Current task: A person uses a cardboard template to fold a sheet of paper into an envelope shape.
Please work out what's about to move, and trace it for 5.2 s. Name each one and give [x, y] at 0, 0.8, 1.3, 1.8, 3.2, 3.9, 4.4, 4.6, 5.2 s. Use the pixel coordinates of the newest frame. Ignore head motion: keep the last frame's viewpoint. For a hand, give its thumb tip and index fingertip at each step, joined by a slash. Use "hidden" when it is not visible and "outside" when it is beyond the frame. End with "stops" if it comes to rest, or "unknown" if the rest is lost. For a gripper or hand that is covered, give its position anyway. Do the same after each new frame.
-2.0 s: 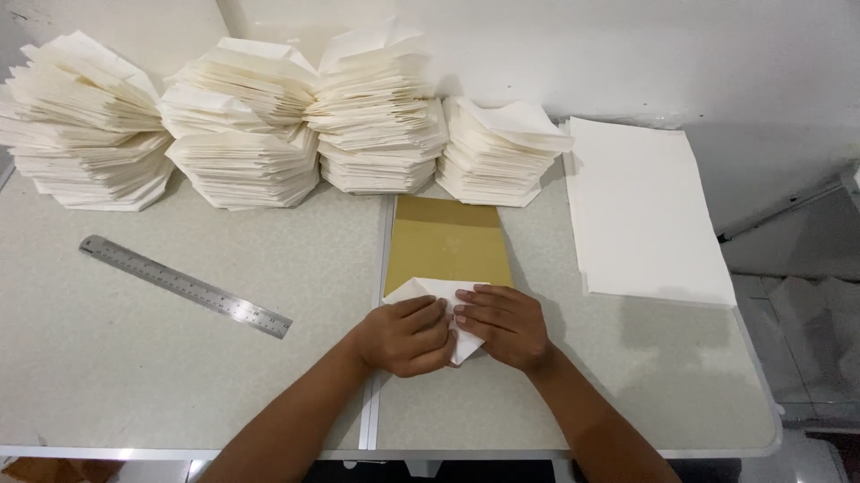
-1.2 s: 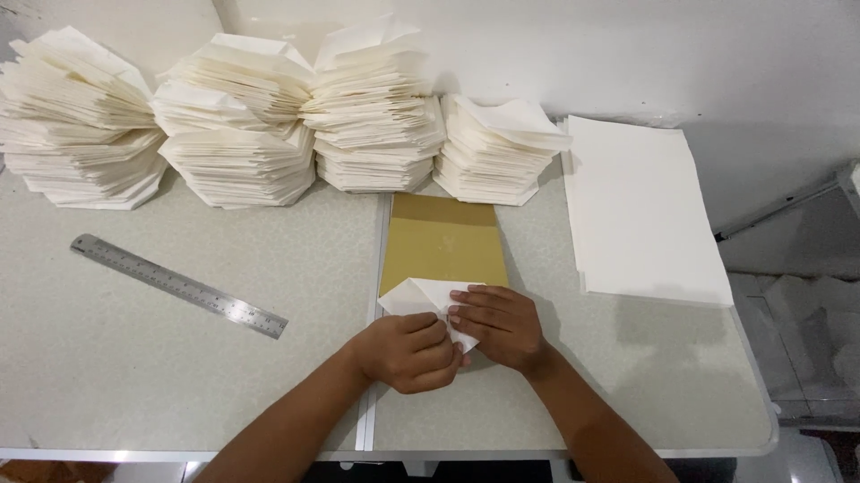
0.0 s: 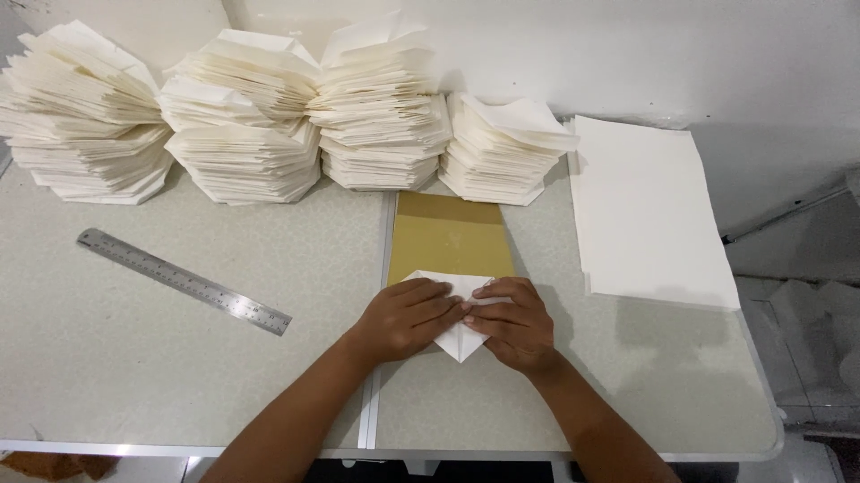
tan cardboard template: [451, 251] [451, 253] [449, 263] [442, 266] [452, 264] [454, 263] [453, 263] [454, 264] [447, 264]
white folded paper envelope: [456, 311] [455, 318] [456, 326] [442, 337] [445, 346] [446, 331] stops
left hand: [458, 318]/[467, 310] [457, 322]/[465, 315] [454, 327]/[462, 324] [430, 369]/[435, 361] [439, 322]/[437, 327] [438, 330]/[431, 306] [438, 326]/[431, 306] [442, 327]/[432, 305] [451, 326]/[439, 306]
right hand: [470, 325]/[462, 324] [461, 326]/[462, 317] [465, 336]/[460, 328] [453, 366]/[453, 362] [448, 332]/[454, 332] [452, 335]/[460, 308] [449, 333]/[460, 313] [461, 362]/[467, 317] [440, 343]/[460, 306]

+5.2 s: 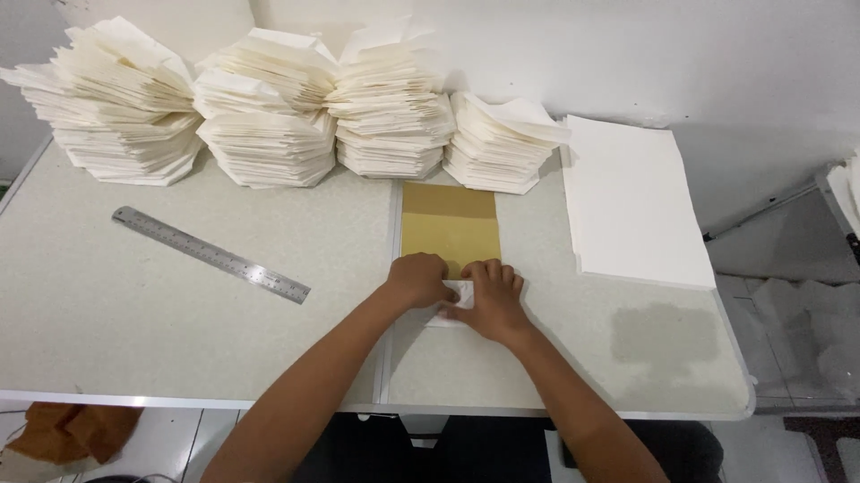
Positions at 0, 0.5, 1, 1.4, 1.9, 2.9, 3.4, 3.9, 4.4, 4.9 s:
white folded paper envelope: [453, 302] [456, 303] [454, 313] [456, 304] [459, 315] [457, 318] stops
left hand: [455, 299]/[443, 283] [455, 300]/[442, 286] [442, 308]/[439, 298] [443, 305]/[439, 291] [438, 316]/[439, 309] [441, 330]/[446, 310] [448, 318]/[448, 293] [449, 312]/[440, 268] stops
right hand: [446, 312]/[464, 280] [453, 317]/[465, 283] [462, 311]/[473, 303] [463, 301]/[469, 292] [473, 315]/[475, 308] [470, 326]/[472, 327] [461, 304]/[464, 283] [467, 312]/[463, 281] stops

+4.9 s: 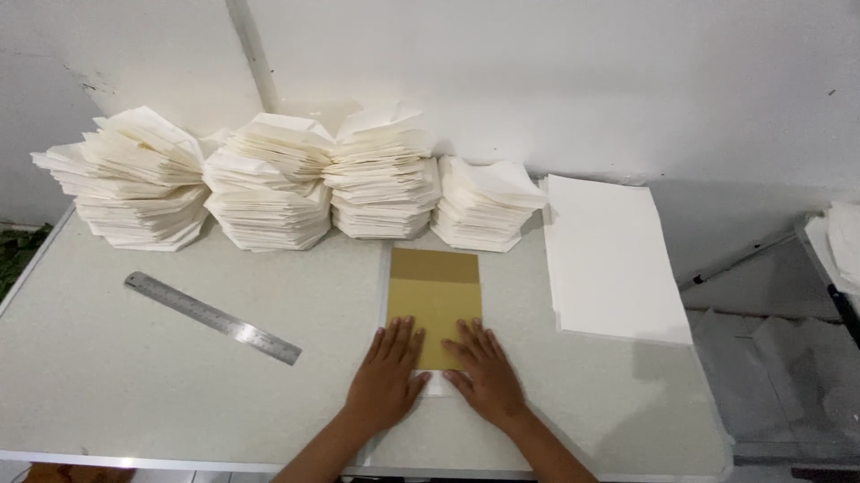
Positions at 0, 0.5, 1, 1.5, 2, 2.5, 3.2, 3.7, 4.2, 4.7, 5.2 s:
tan cardboard template: [434, 307] [436, 308] [434, 319] [445, 322] [463, 334] [475, 350] [485, 353] [486, 355] [489, 355] [494, 353] [463, 314]
white folded paper envelope: [437, 384] [440, 385] [437, 397] [442, 396] [418, 386] [404, 362] [413, 353] [413, 354] [418, 354] [423, 340] [390, 307]
left hand: [430, 374]/[421, 331] [431, 376]/[423, 331] [434, 394]/[421, 342] [426, 397]/[429, 342] [411, 370]/[408, 304] [404, 318]/[391, 284] [414, 318]/[393, 279] [413, 333]/[395, 286] [411, 335]/[399, 317] [416, 330]/[414, 334] [376, 303]/[383, 312]
right hand: [446, 373]/[444, 342] [448, 372]/[444, 342] [445, 389]/[443, 351] [442, 338]/[456, 292] [488, 315]/[507, 298] [513, 354]/[530, 334] [420, 316]/[440, 296] [425, 296]/[440, 297] [454, 295]/[462, 294] [465, 285]/[477, 303] [516, 276]/[519, 285]

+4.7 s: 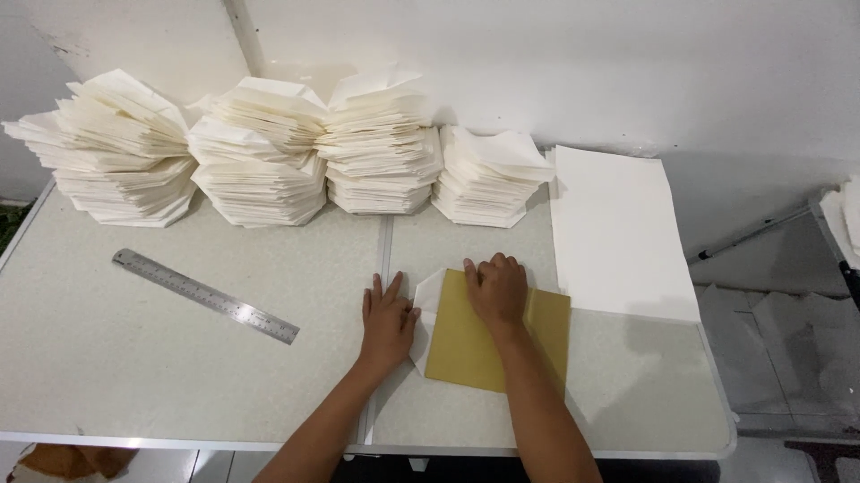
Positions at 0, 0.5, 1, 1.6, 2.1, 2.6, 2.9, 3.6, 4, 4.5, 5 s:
tan cardboard template: [497, 333] [475, 286] [484, 290] [462, 308] [450, 297] stops
white folded paper envelope: [425, 319] [390, 285] [382, 285] [362, 309] [455, 343] [450, 345] [451, 343] [456, 338] [452, 338] [452, 341] [443, 307]
left hand: [417, 309]/[415, 313] [376, 281]/[383, 290] [343, 275]/[350, 283] [287, 262]/[301, 274] [438, 281]/[444, 273] [445, 275]/[429, 250] [444, 269]/[422, 246] [429, 263]/[405, 239] [429, 261]/[403, 241] [424, 260]/[403, 242] [414, 251]/[423, 257]
right hand: [468, 263]/[480, 282] [522, 255]/[524, 264] [537, 253]/[543, 262] [518, 259]/[524, 265] [509, 271]/[517, 268] [457, 277]/[491, 253] [468, 269]/[493, 248] [492, 280]/[508, 260] [453, 288]/[468, 273] [463, 290]/[474, 269] [471, 272]/[480, 255]

